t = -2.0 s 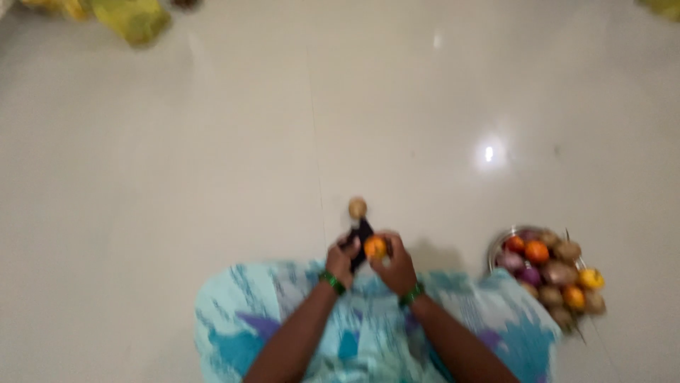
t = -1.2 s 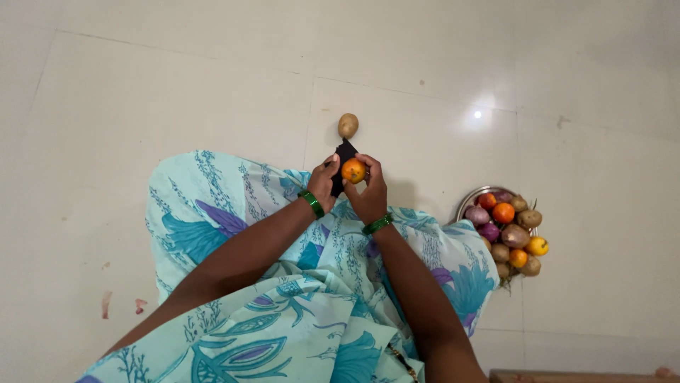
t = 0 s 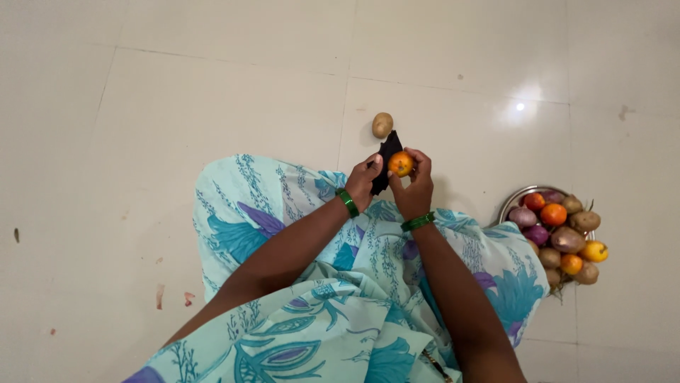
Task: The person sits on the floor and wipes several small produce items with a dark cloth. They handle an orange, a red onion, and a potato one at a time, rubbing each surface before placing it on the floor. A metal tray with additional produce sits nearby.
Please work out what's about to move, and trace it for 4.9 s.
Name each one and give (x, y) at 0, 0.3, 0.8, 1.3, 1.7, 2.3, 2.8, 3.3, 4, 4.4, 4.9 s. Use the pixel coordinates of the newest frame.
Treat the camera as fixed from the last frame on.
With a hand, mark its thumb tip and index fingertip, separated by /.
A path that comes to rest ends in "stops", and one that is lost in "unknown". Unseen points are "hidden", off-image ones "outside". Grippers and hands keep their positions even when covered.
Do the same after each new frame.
dark cloth: (386, 160) (387, 168) (385, 166) (382, 167) (382, 164) (384, 166) (404, 165) (407, 172) (401, 168) (397, 167) (397, 162)
left hand: (379, 154)/(389, 161) (381, 163)/(393, 166) (380, 162)/(391, 159) (377, 161)/(387, 162) (375, 158)/(386, 157) (375, 159)/(386, 160) (393, 177)/(394, 156) (401, 187)/(408, 167) (399, 184)/(405, 163) (398, 177)/(401, 157) (391, 168)/(396, 157)

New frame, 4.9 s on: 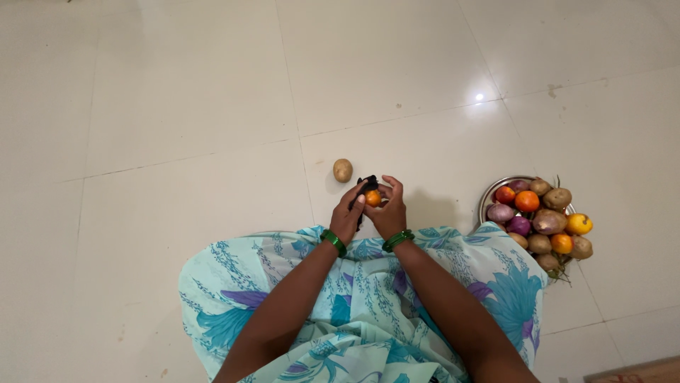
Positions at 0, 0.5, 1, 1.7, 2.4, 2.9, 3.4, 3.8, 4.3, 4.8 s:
small orange fruit: (373, 197) (366, 203) (373, 200) (378, 197) (384, 192) (366, 206) (383, 192) (362, 209) (383, 189) (361, 207)
left hand: (361, 197)/(364, 185) (360, 197)/(361, 183) (366, 200)/(366, 184) (367, 204)/(366, 186) (371, 207)/(371, 189) (362, 200)/(362, 184) (372, 208)/(373, 190) (360, 198)/(359, 182) (372, 208)/(373, 189) (361, 197)/(360, 180)
right hand: (359, 202)/(385, 178) (353, 208)/(375, 181) (359, 202)/(383, 179) (364, 201)/(388, 178) (370, 197)/(395, 175) (353, 212)/(374, 186) (371, 197)/(396, 175) (349, 216)/(368, 188) (371, 194)/(397, 172) (347, 213)/(367, 185)

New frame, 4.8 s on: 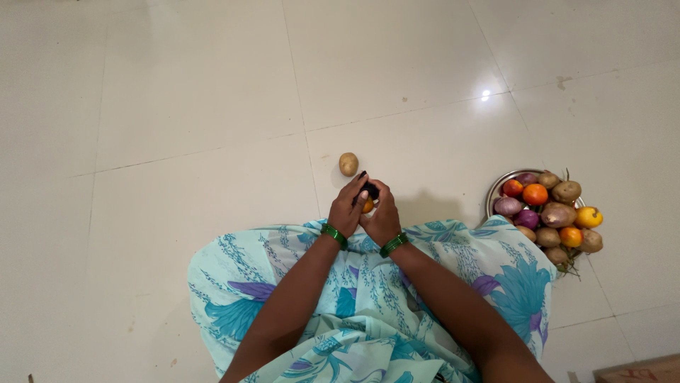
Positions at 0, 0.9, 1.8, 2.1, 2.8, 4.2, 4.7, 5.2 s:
dark cloth: (369, 189) (371, 190) (383, 188) (367, 191) (380, 187) (368, 193) (385, 189) (378, 186)
small orange fruit: (368, 202) (369, 202) (368, 203) (367, 204) (383, 192) (367, 206) (387, 185) (380, 195)
left hand: (367, 193)/(366, 175) (368, 194)/(368, 178) (377, 202)/(377, 184) (367, 193)/(366, 177) (374, 200)/(374, 182) (368, 194)/(367, 177) (379, 203)/(380, 184) (372, 198)/(373, 180)
right hand: (354, 209)/(373, 180) (357, 208)/(375, 179) (374, 194)/(397, 170) (353, 210)/(372, 181) (370, 195)/(396, 171) (352, 213)/(372, 183) (379, 191)/(402, 169) (367, 197)/(390, 173)

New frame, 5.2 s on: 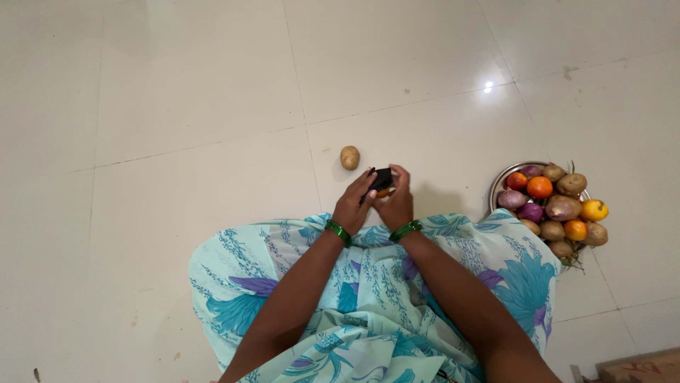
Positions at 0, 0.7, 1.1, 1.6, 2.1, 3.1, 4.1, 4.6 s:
small orange fruit: (382, 188) (368, 199) (392, 177) (390, 178) (373, 194) (384, 186) (391, 177) (387, 184)
right hand: (369, 191)/(392, 166) (353, 206)/(373, 174) (381, 181)/(409, 159) (379, 182)/(406, 161) (358, 200)/(379, 170) (367, 191)/(392, 164) (383, 181)/(407, 160) (372, 189)/(397, 162)

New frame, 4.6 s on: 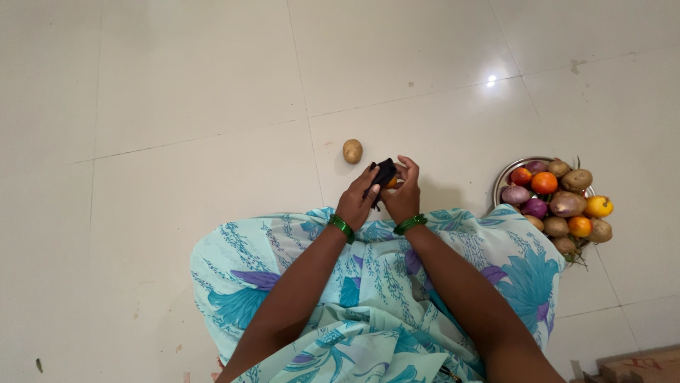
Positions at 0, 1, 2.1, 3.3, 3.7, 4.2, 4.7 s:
dark cloth: (382, 176) (364, 187) (363, 183) (351, 178) (352, 180) (356, 179) (359, 179)
small orange fruit: (390, 180) (381, 175) (382, 175) (394, 149) stops
left hand: (377, 185)/(377, 167) (350, 171)/(372, 171) (359, 176)/(364, 170) (343, 171)/(348, 167) (344, 172)/(349, 168) (348, 172)/(354, 169) (353, 172)/(358, 169)
right hand: (375, 185)/(400, 157) (367, 186)/(393, 156) (371, 186)/(393, 158) (395, 163)/(400, 145) (398, 159)/(406, 139) (389, 161)/(406, 137) (385, 163)/(412, 137)

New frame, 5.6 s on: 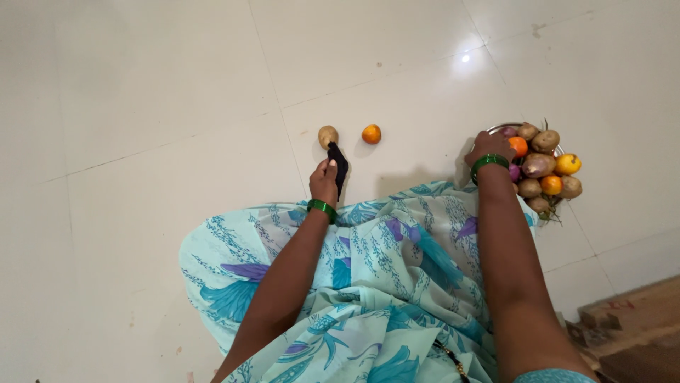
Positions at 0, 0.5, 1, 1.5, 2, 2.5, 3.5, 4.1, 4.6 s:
dark cloth: (338, 167) (340, 172) (336, 175) (339, 174) (335, 171) (342, 171) (339, 165) (337, 160) (345, 155)
pale red onion: hidden hidden hidden (375, 151) (345, 164) (353, 162) (347, 168) (349, 163) (353, 167)
right hand: (470, 156)/(484, 142) (479, 157)/(493, 150) (475, 155)/(512, 132) (383, 147)/(385, 135) (340, 174)/(346, 151) (346, 171)/(354, 149) (347, 184)/(349, 154) (344, 174)/(351, 148) (347, 179)/(358, 150)

